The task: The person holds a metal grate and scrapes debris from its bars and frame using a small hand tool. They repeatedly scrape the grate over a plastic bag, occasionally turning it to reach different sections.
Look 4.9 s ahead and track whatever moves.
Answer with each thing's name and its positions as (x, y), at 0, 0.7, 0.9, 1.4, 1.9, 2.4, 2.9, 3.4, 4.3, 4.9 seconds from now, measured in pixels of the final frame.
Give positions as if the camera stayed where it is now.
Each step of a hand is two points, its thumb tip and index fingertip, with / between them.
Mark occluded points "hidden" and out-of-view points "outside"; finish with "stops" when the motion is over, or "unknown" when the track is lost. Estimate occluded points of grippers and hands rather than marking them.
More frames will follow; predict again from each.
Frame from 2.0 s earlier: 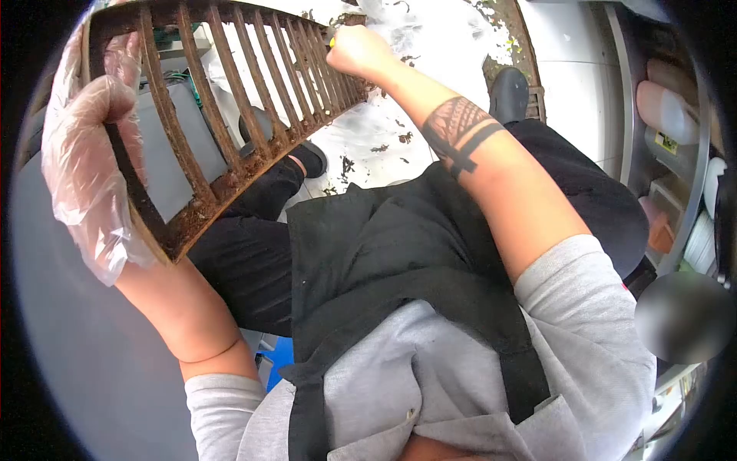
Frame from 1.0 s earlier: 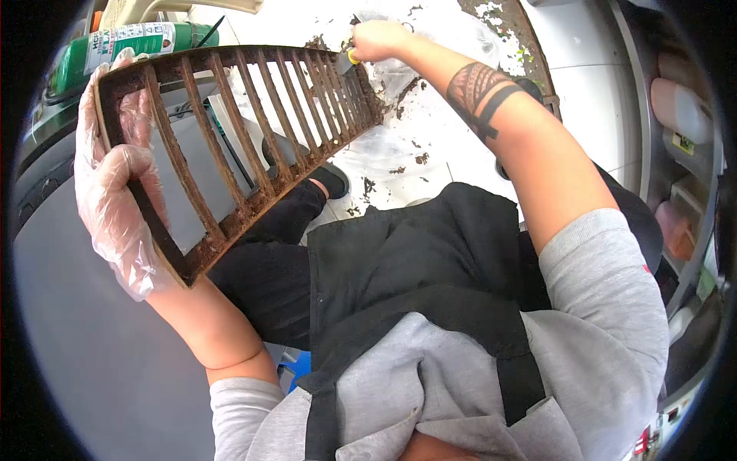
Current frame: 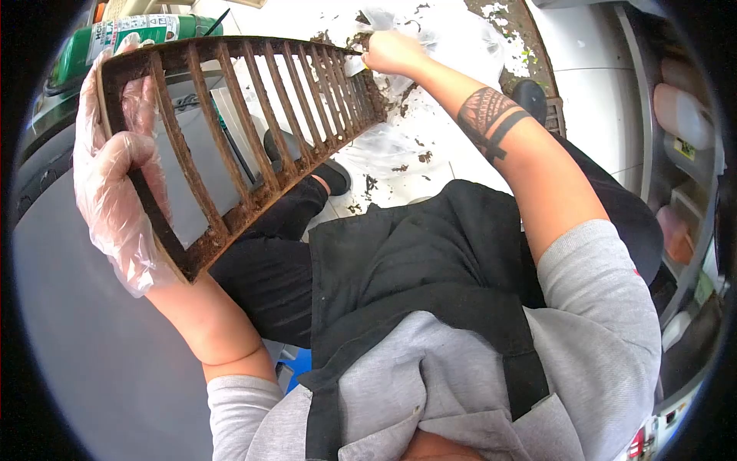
rusty metal grate: (244, 119) (248, 115) (252, 113) (245, 118) (236, 121) (252, 113) (254, 101) (255, 91) (243, 110) (249, 83)
yellow-handled scraper: (363, 61) (356, 48) (355, 51) (376, 65) (379, 132) (370, 114) (367, 80) (357, 36) (389, 86) (381, 76)
left hand: (140, 146)/(118, 58) (140, 144)/(121, 51) (142, 135)/(125, 43) (138, 143)/(119, 54) (132, 145)/(107, 70) (127, 138)/(101, 72) (131, 129)/(113, 59) (129, 131)/(107, 54) (125, 116)/(101, 78) (116, 124)/(118, 115)
right hand: (365, 55)/(379, 55) (362, 51)/(371, 46) (370, 52)/(369, 50) (385, 70)/(390, 68) (382, 137)/(384, 137) (373, 117)/(373, 116) (367, 80)/(373, 88) (355, 38)/(362, 44) (390, 87)/(392, 94) (382, 77)/(377, 78)

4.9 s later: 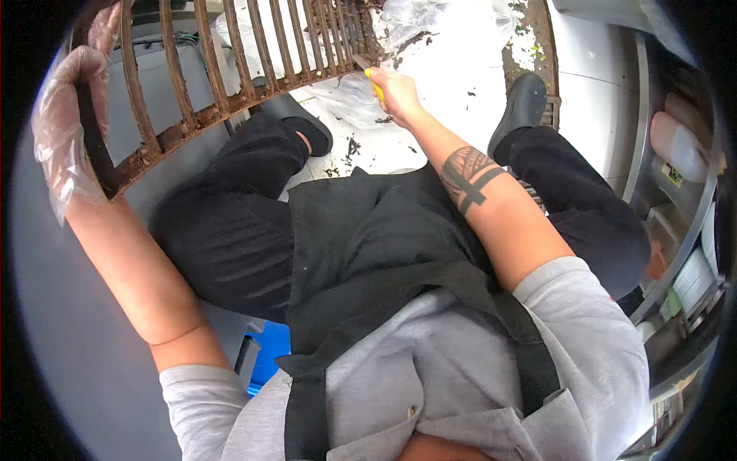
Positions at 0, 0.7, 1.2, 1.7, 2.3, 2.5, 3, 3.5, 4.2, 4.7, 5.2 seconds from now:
rusty metal grate: (230, 40) (236, 39) (234, 36) (235, 31) (218, 47) (229, 56) (237, 63) (251, 43) (264, 25) (271, 15) (271, 10)
yellow-handled scraper: (370, 73) (370, 28) (381, 57) (379, 58) (377, 13) (398, 59) (387, 76) (381, 51) (379, 29) (385, 17) (393, 20)
left hand: (95, 52)/(100, 44) (98, 55)/(104, 23) unknown
right hand: (371, 73)/(365, 75) (368, 26)/(372, 39) (382, 52)/(385, 66) (379, 56)/(377, 62) (379, 14)/(383, 14) (401, 64)/(403, 58) (392, 83)/(394, 81) (388, 62)/(390, 63) (380, 47)/(387, 48) (390, 23)/(393, 27) (391, 28)/(394, 31)

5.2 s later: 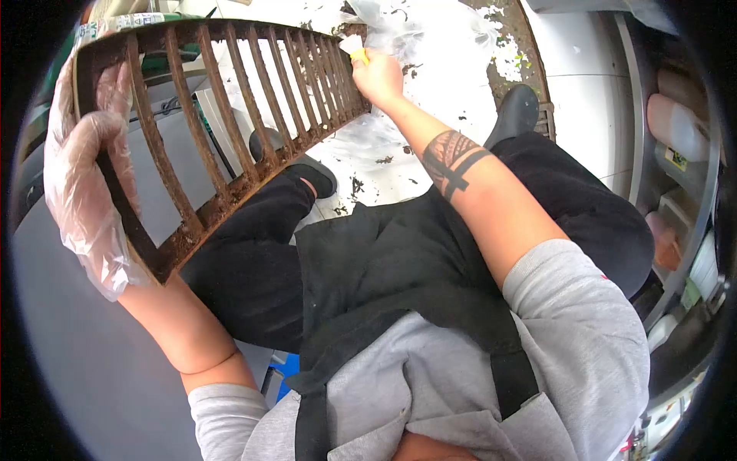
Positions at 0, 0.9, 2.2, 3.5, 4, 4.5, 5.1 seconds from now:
rusty metal grate: (228, 108) (237, 102) (228, 108) (228, 123) (233, 118) (227, 125) (228, 126)
yellow-handled scraper: (358, 54) (347, 56) (355, 44) (350, 68) (352, 53) (341, 62) (354, 66)
left hand: (106, 119)/(93, 48) (116, 121)/(104, 47) (111, 121)/(104, 48) (133, 147)/(114, 88) (134, 146)/(113, 82) (134, 153)/(111, 93) (133, 153)/(110, 92)
right hand: (357, 63)/(362, 65) (348, 60)/(353, 68) (365, 52)/(357, 45) (349, 73)/(355, 75) (351, 57)/(357, 58) (340, 65)/(347, 66) (351, 68)/(359, 69)

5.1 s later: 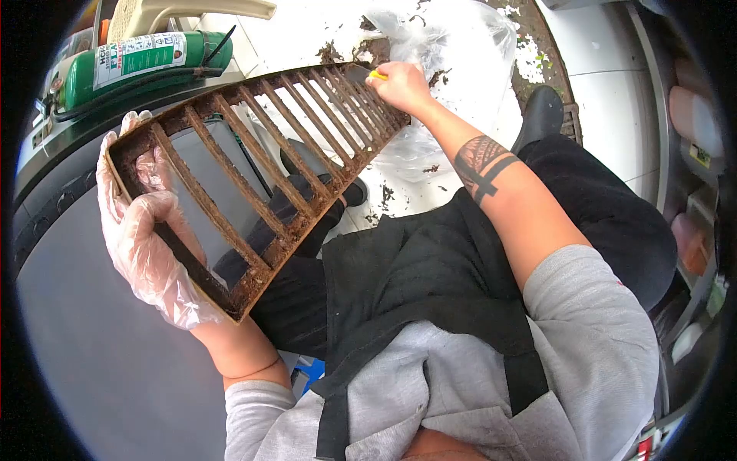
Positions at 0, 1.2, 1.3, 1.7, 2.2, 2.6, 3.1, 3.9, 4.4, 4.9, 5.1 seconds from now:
yellow-handled scraper: (372, 76) (372, 62) (372, 61) (364, 78) (365, 78) (362, 76) (375, 67) (363, 68) (360, 70) (359, 63) (354, 65)
left hand: (159, 202)/(119, 133) (154, 200)/(123, 129) (158, 205)/(120, 130) (161, 201)/(120, 129) (162, 209)/(122, 132) (157, 201)/(121, 126) (161, 197)/(123, 117) (162, 208)/(121, 137) stops
right hand: (370, 79)/(378, 79) (382, 68)/(374, 60) (377, 65)/(377, 61) (369, 88)/(373, 87) (372, 91)/(376, 88) (377, 87)/(378, 83) (376, 71)/(382, 72) (363, 70)/(374, 71) (358, 73)/(368, 72) (357, 67)/(368, 63) (350, 69)/(364, 64)

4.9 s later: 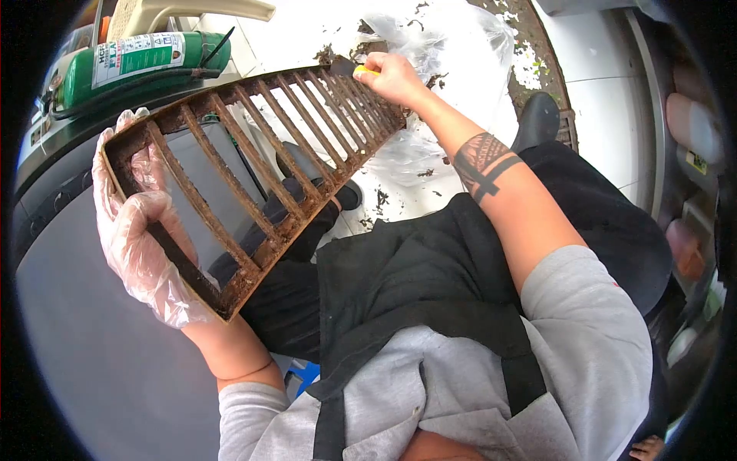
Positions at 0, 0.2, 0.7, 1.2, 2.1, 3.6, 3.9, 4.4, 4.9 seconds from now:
rusty metal grate: (256, 159) (254, 161) (239, 190) (229, 194) (233, 210) (250, 173) (256, 173) stops
yellow-handled scraper: (358, 71) (353, 73) (375, 69) (393, 81) (350, 26) (416, 113) (382, 100) (359, 84) (383, 80)
left hand: (149, 197)/(117, 127) (150, 199)/(118, 127) (142, 202)/(109, 143) (137, 155)/(99, 96) (127, 145)/(104, 102) (115, 162)/(103, 114) (120, 188)/(99, 124) (124, 189)/(107, 119) (122, 184)/(104, 115)
right hand: (356, 76)/(367, 72) (350, 77)/(363, 73) (378, 75)/(374, 62) (402, 84)/(394, 76) (359, 41)/(359, 22) (413, 122)/(415, 126) (384, 108)/(382, 110) (364, 90)/(366, 80) (374, 84)/(376, 78)

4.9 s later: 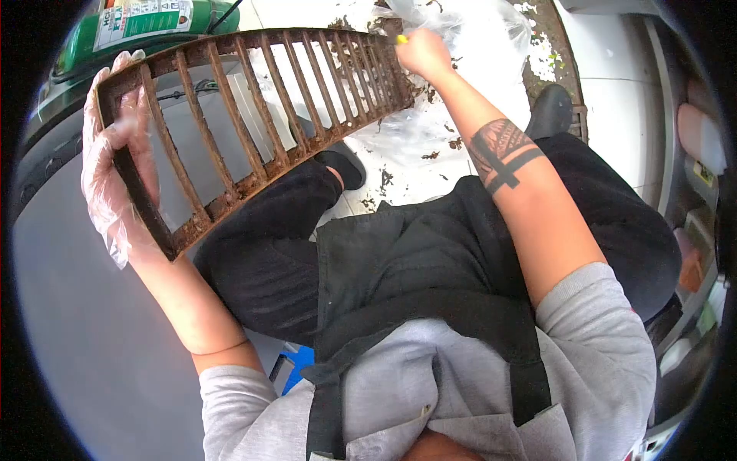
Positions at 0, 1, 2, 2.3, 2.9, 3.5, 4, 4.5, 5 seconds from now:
rusty metal grate: (253, 111) (248, 114) (233, 125) (227, 130) (221, 134) (238, 121) (239, 118) (226, 132) (226, 134)
yellow-handled scraper: (400, 39) (406, 114) (368, 105) (334, 102) (339, 120) (342, 124) (349, 125) (360, 114) (325, 140)
left hand: (122, 124)/(112, 67) (129, 126)/(116, 77) (128, 118)/(115, 70) (127, 128)/(113, 83) (141, 120)/(106, 65) (130, 117)/(122, 63) (133, 125)/(122, 70) (135, 129)/(114, 61) (136, 128)/(111, 64)
right hand: (390, 42)/(393, 37) (410, 114)/(403, 107) (380, 107)/(378, 94) (350, 102)/(351, 93) (349, 125)/(363, 120) (354, 138)/(362, 125) (359, 126)/(367, 118) (375, 125)/(378, 113) (330, 150)/(350, 154)

